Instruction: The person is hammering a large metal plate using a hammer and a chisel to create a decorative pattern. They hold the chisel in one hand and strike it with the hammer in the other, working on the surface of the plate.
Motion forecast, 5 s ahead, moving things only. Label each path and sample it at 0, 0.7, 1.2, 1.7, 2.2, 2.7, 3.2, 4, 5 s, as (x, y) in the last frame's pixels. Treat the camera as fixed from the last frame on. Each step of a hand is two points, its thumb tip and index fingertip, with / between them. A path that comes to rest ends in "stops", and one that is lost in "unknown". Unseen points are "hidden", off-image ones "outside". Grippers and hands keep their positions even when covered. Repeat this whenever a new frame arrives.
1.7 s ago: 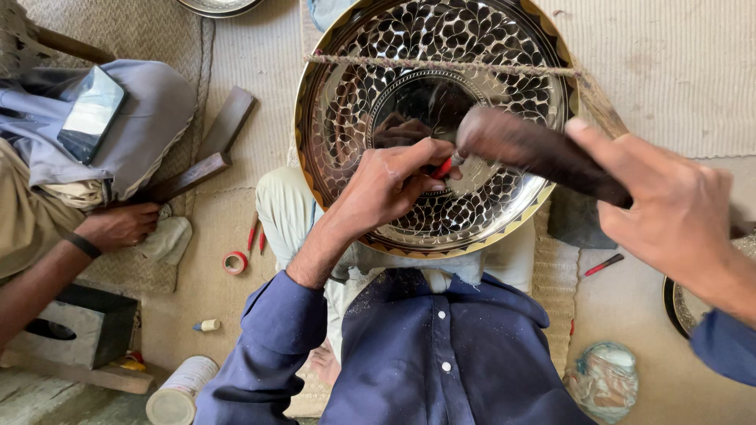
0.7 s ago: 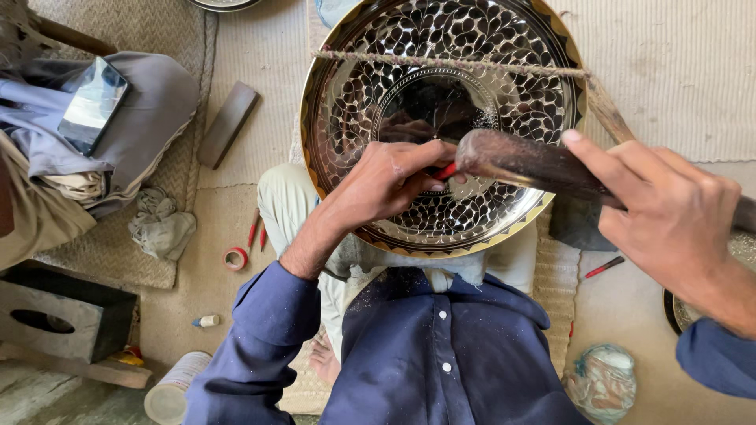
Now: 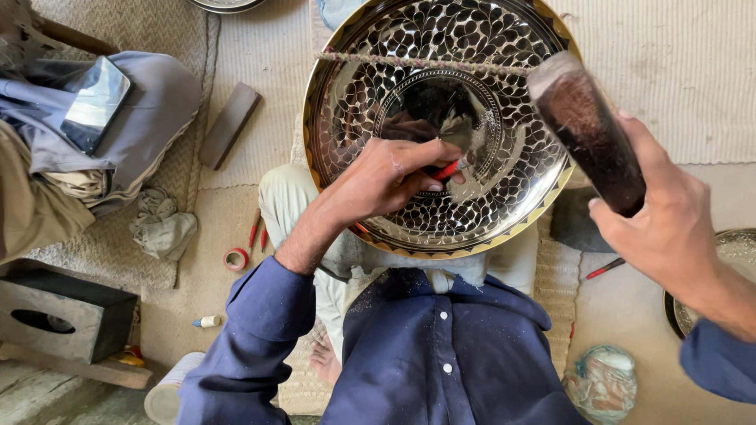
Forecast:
dark wooden mallet: (591, 136) (572, 177) (582, 136) (555, 177) (575, 159) (554, 188) (559, 182) (548, 191) (602, 189)
left hand: (438, 187)/(457, 152) (435, 184)/(451, 157) (428, 181)/(453, 152) (428, 181)/(454, 152) (427, 180)/(454, 153) (426, 180)/(457, 156) (429, 182)/(457, 161) (427, 183)/(460, 164) (420, 178)/(460, 162)
right hand: (600, 196)/(627, 109) (612, 197)/(571, 144) (590, 198)/(622, 127) (590, 197)/(570, 137) (573, 214)/(600, 136) (590, 213)/(569, 151) (574, 213)/(603, 151) (578, 223)/(580, 172) (575, 226)/(627, 169)

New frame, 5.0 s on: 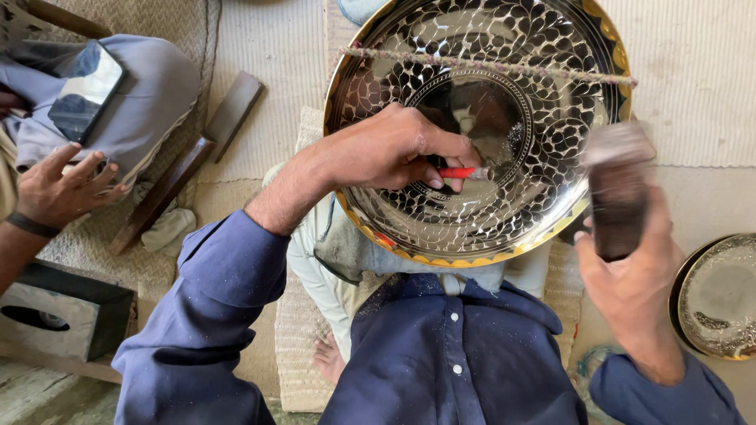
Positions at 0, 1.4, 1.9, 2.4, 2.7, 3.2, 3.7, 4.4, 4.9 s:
small red chisel with steel head: (461, 172) (513, 317) (545, 300) (584, 295) (586, 296) (591, 300) stops
red and black chisel: hidden (612, 277) (554, 296) (569, 287) (578, 282) (458, 284) (336, 263) (327, 232) (403, 198)
large engraved metal plate: (475, 123) (475, 123) (475, 123) (475, 123) (475, 123) (475, 123) (465, 133) (453, 131) (458, 128)
left hand: (433, 177)/(478, 162) (499, 341)/(521, 303) (534, 328)/(559, 287) (454, 322)/(493, 300) (496, 325)/(512, 292) (457, 328)/(468, 318) (346, 273)/(335, 242) (331, 247)/(319, 209) (400, 218)/(405, 185)
right hand: (586, 231)/(646, 176) (614, 276)/(620, 257) (532, 302)/(538, 282) (572, 286)/(582, 283) (586, 280)/(567, 273) (452, 375)/(436, 297) (455, 336)/(444, 240) (438, 337)/(428, 258) (438, 339)/(420, 321)

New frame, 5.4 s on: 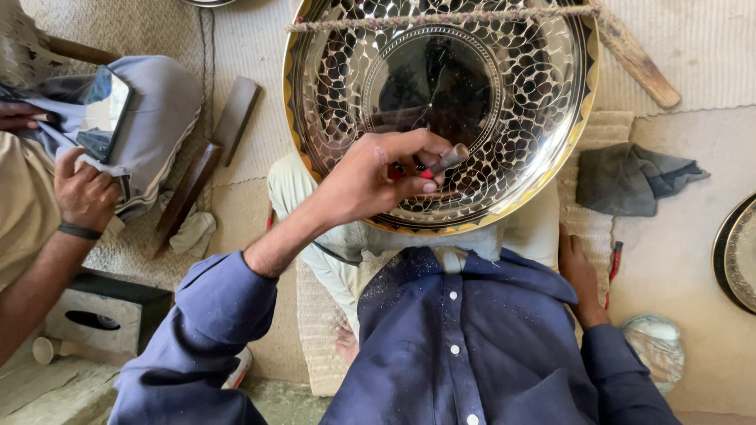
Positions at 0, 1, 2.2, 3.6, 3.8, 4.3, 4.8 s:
dark wooden mallet: hidden (657, 256) (554, 208) (541, 211) (537, 208) (621, 205) (599, 173)
red and black chisel: (442, 164) (453, 197) (458, 187) (459, 193) (458, 192) (453, 180) (450, 171)
left hand: (436, 188)/(455, 153) (436, 207)/(483, 186) (435, 203)/(476, 178) (438, 209)/(480, 187) (441, 206)/(478, 186) (445, 202)/(474, 159) (446, 197)/(461, 151)
right hand: (547, 255)/(560, 219) (568, 274)/(636, 258) (553, 250)/(585, 192) (555, 248)/(589, 191) (554, 249)/(578, 200) (562, 240)/(636, 206) (575, 229)/(640, 165)

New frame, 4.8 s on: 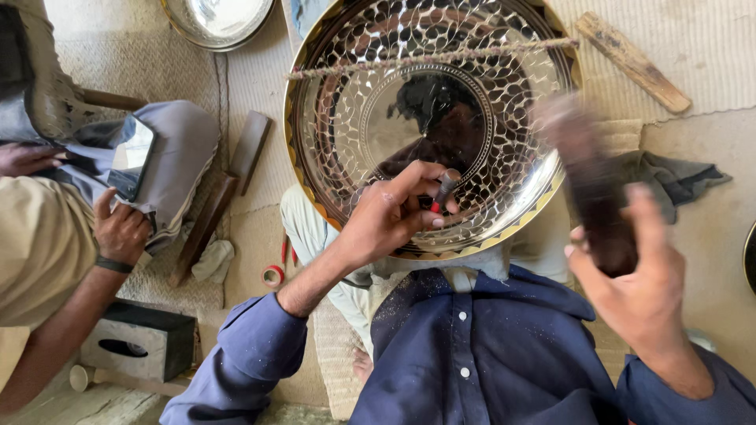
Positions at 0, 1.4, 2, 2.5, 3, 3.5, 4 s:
dark wooden mallet: (591, 189) (540, 176) (547, 201) (614, 224) (562, 175) (524, 161) (523, 154)
red and black chisel: (443, 194) (448, 194) (448, 201) (416, 177) (435, 186) stops
left hand: (441, 218)/(452, 174) (439, 217)/(457, 175) (440, 217)/(457, 182) (425, 200)/(415, 161) (432, 207)/(433, 169) stops
right hand: (573, 245)/(631, 179) (579, 231)/(575, 157) (592, 231)/(553, 175) (548, 239)/(580, 220) (564, 220)/(614, 175) (570, 203)/(561, 141) (576, 205)/(559, 145)

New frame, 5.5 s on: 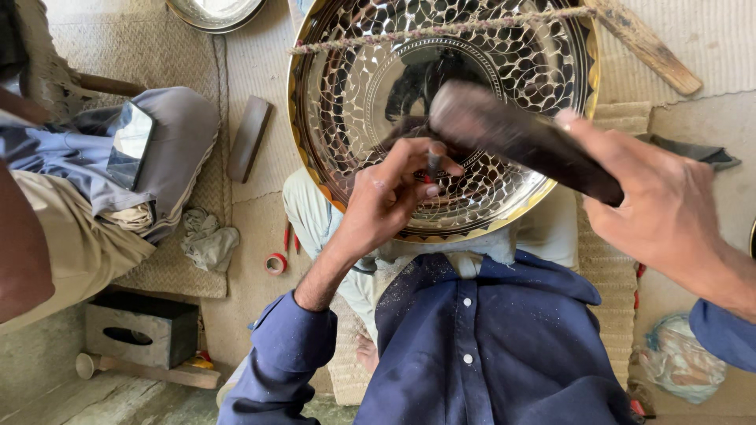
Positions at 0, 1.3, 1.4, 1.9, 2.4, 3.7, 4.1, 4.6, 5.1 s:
dark wooden mallet: (532, 144) (596, 101) (665, 95) (528, 128) (536, 118) (545, 148) (656, 226) (669, 261) (558, 225)
red and black chisel: (432, 165) (433, 157) (436, 159) (436, 158) (438, 157) (434, 163) (435, 147) (475, 197) (471, 208)
left hand: (429, 183)/(441, 150) (433, 179)/(431, 138) (434, 181)/(431, 140) (429, 176)/(436, 139) (429, 177)/(437, 137) (430, 179)/(440, 135) (439, 178)/(447, 125) (453, 214)/(496, 188) (448, 217)/(495, 198)
right hand: (592, 181)/(569, 115) (583, 167)/(617, 93) (579, 160)/(637, 81) (583, 160)/(556, 106) (584, 166)/(573, 86) (606, 185)/(560, 120) (566, 231)/(648, 194) (563, 271)/(609, 266) (566, 249)/(588, 238)

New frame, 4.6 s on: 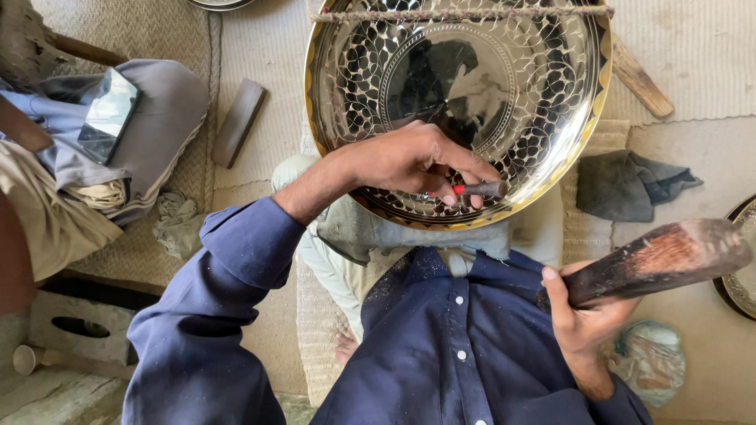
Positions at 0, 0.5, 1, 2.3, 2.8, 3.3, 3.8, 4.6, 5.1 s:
dark wooden mallet: (650, 263) (549, 225) (574, 217) (540, 225) (638, 268) (649, 291) (628, 239) (611, 201) (561, 214)
red and black chisel: (478, 189) (474, 199) (476, 201) (470, 202) (476, 196) stops
left hand: (455, 205)/(500, 180) (450, 207)/(499, 190) (452, 214)/(499, 194) (454, 214)/(491, 195) (455, 205)/(503, 185) (456, 211)/(502, 196) (461, 209)/(505, 182) stops
right hand: (551, 270)/(594, 268) (554, 249)/(579, 238) (560, 238)/(596, 209) (576, 251)/(604, 223) (568, 250)/(617, 238) (580, 260)/(675, 252) (560, 245)/(630, 231) (563, 251)/(610, 195) (574, 250)/(603, 199)

